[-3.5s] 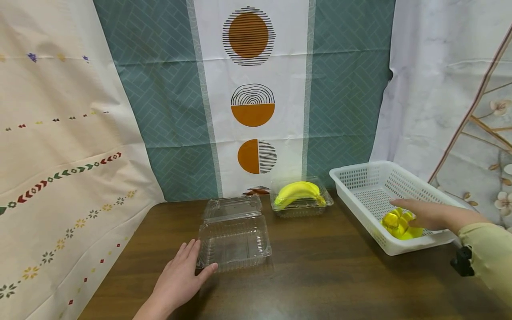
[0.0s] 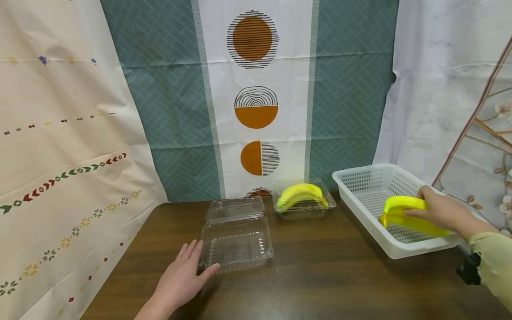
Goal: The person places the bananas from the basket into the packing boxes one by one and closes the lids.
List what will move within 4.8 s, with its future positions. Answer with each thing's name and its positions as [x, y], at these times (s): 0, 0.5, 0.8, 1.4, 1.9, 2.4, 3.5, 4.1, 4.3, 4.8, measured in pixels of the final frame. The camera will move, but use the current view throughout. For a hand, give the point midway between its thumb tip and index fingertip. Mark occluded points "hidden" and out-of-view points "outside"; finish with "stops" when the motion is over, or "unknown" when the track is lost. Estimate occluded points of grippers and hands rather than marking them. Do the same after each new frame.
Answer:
yellow banana bunch: [408, 214] [404, 197] [395, 191] [371, 184] [348, 183] [327, 187] [290, 194] [270, 201] [264, 203] [249, 212]
right hand: [412, 209] [405, 192] [397, 187] [372, 180] [350, 181] [330, 184] [293, 190] [274, 197] [267, 199] [253, 207]

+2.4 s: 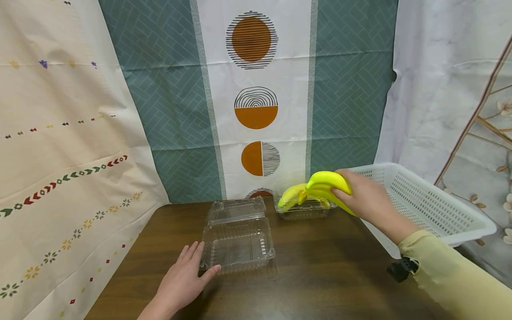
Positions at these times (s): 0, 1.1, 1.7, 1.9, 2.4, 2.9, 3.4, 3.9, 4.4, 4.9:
yellow banana bunch: [328, 187] [291, 194] [271, 202] [264, 203] [249, 213] [239, 218] [234, 223] [232, 226] [232, 231] [232, 232]
right hand: [331, 184] [294, 190] [275, 197] [268, 200] [253, 208] [242, 213] [237, 217] [236, 221] [236, 227] [236, 229]

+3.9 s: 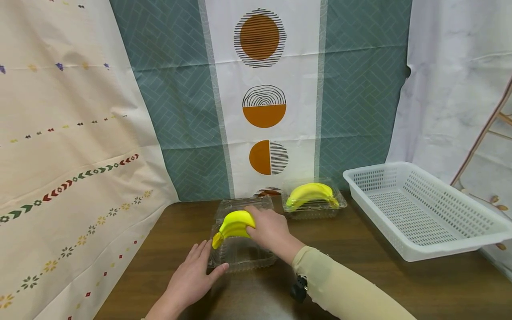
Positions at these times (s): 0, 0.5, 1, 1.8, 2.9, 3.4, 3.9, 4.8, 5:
yellow banana bunch: [239, 225] [239, 230] [239, 230] [239, 234] stops
clear plastic clamshell box: [243, 245] [243, 245] [243, 245] [243, 245] [243, 245] [244, 240] [239, 240] [238, 236] [238, 235]
right hand: [244, 220] [244, 226] [243, 228] [237, 230] [264, 211] [262, 218] [261, 220] [263, 211] [262, 210]

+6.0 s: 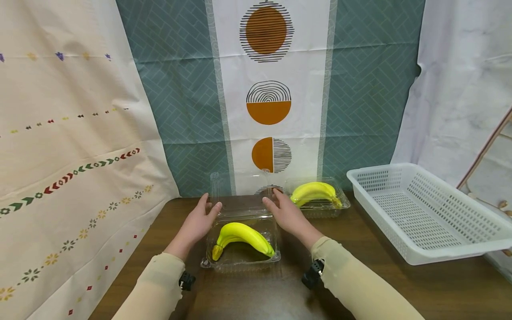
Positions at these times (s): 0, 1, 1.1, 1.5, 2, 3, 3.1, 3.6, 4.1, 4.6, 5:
clear plastic clamshell box: [242, 230] [241, 231] [241, 231] [241, 234] [241, 237] [243, 241] stops
left hand: [211, 199] [205, 202] [205, 203] [203, 209] [202, 220] [205, 240] [205, 241] [205, 246] [205, 254] [203, 262] [202, 262]
right hand: [266, 194] [268, 191] [268, 192] [269, 197] [270, 207] [272, 230] [272, 232] [274, 240] [277, 248] [279, 261] [281, 265]

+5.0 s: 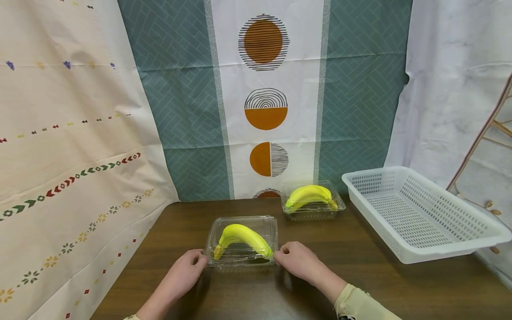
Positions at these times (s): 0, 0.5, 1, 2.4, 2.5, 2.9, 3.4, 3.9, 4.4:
yellow banana bunch: [242, 237] [242, 237] [242, 237] [242, 237] [242, 237] [242, 237] [241, 236] [243, 232] [244, 227]
clear plastic clamshell box: [242, 243] [242, 243] [242, 243] [242, 242] [242, 242] [242, 242] [242, 242] [244, 238] [245, 232]
left hand: [202, 263] [201, 264] [203, 264] [213, 254] [215, 255] [216, 261] [216, 260] [220, 254] [223, 247]
right hand: [279, 265] [281, 262] [280, 261] [266, 253] [265, 255] [261, 263] [259, 264] [260, 258] [261, 250]

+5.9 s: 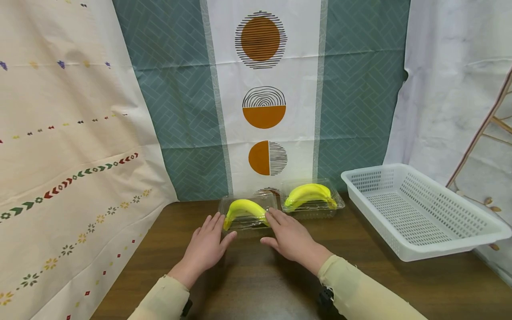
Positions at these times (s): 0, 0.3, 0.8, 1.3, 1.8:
yellow banana bunch: [246, 210] [247, 208] [247, 204] [248, 200] [248, 198]
clear plastic clamshell box: [248, 214] [248, 211] [250, 207] [251, 204] [251, 201]
left hand: [227, 226] [227, 223] [229, 218] [230, 214] [230, 211]
right hand: [262, 227] [261, 224] [262, 219] [261, 214] [260, 211]

